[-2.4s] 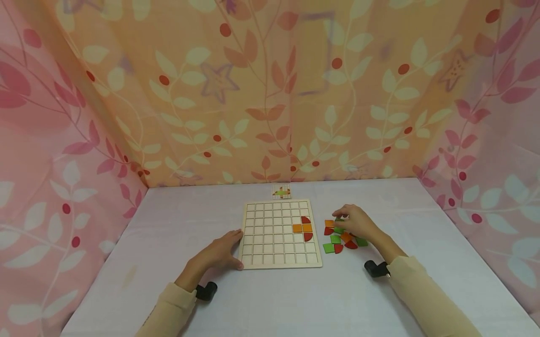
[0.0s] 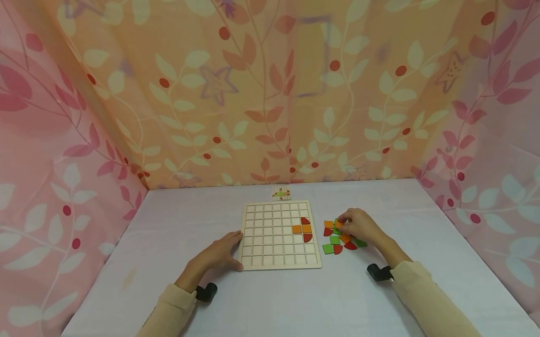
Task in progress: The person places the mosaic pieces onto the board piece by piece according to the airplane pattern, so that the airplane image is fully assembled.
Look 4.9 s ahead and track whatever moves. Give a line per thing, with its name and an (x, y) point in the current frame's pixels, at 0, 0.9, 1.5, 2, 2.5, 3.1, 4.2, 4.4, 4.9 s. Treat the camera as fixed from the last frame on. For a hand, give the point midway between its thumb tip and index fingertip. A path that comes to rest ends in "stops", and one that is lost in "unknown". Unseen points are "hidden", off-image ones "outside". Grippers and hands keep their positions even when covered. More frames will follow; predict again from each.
orange square tile: (338, 225) (317, 227) (304, 231) (298, 236) stops
right hand: (338, 227) (315, 229) (302, 233) (296, 239) (294, 240) (295, 241) (317, 221) (324, 221) (333, 222)

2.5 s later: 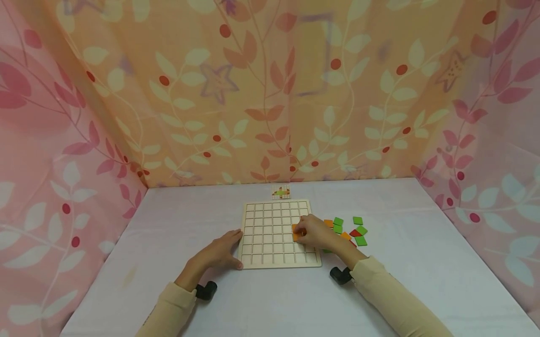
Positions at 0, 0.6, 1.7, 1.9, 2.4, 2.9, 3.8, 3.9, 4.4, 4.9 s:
green square tile: (338, 222) (338, 222) (338, 222) (338, 222) (338, 222) (338, 221) (338, 220) (338, 220) (324, 216) (308, 214)
right hand: (294, 239) (295, 240) (317, 220) (324, 220) (333, 221) (336, 222) (338, 224) (338, 223) (322, 218) (307, 217)

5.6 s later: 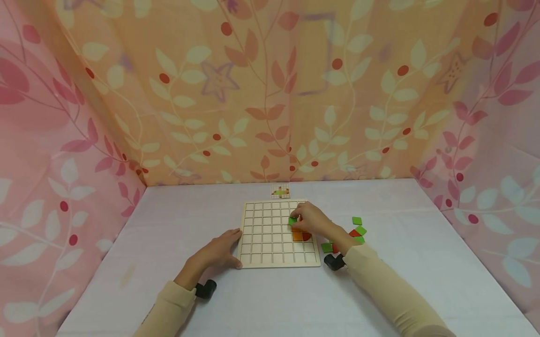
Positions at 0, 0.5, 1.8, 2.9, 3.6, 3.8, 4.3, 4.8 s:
right hand: (290, 224) (284, 228) (287, 227) (326, 218) (345, 219) (348, 220) (354, 223) (355, 223)

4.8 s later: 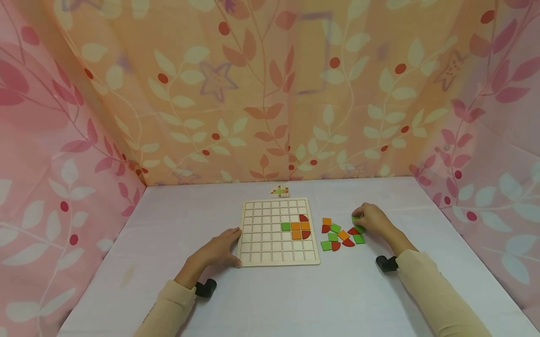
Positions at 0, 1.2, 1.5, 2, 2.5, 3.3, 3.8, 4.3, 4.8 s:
green square tile: (357, 220) (357, 219) (352, 216) (338, 217) (323, 220) (299, 225) (289, 230) stops
right hand: (354, 221) (352, 221) (348, 219) (334, 220) (319, 222) (294, 227) (285, 234) (281, 238) (281, 238)

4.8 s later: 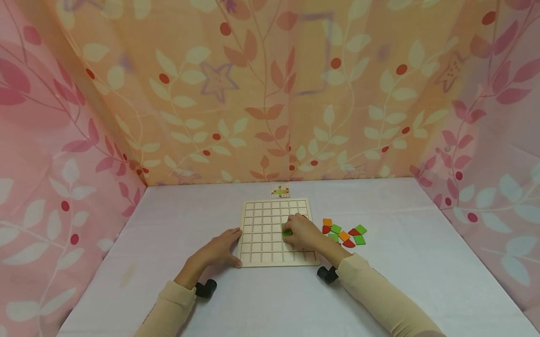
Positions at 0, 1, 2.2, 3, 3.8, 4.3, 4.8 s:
green square tile: (336, 228) hidden (335, 229) (333, 226) (321, 222) (305, 218) (291, 219)
right hand: (281, 239) (303, 229) (333, 231) (333, 229) (318, 225) (302, 221) (287, 221)

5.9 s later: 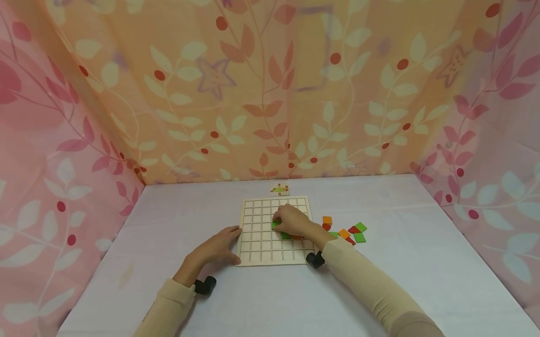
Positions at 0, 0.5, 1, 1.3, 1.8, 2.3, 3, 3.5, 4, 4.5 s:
right hand: (272, 229) (273, 227) (291, 223) (306, 221) (328, 222) (350, 226) (362, 232) stops

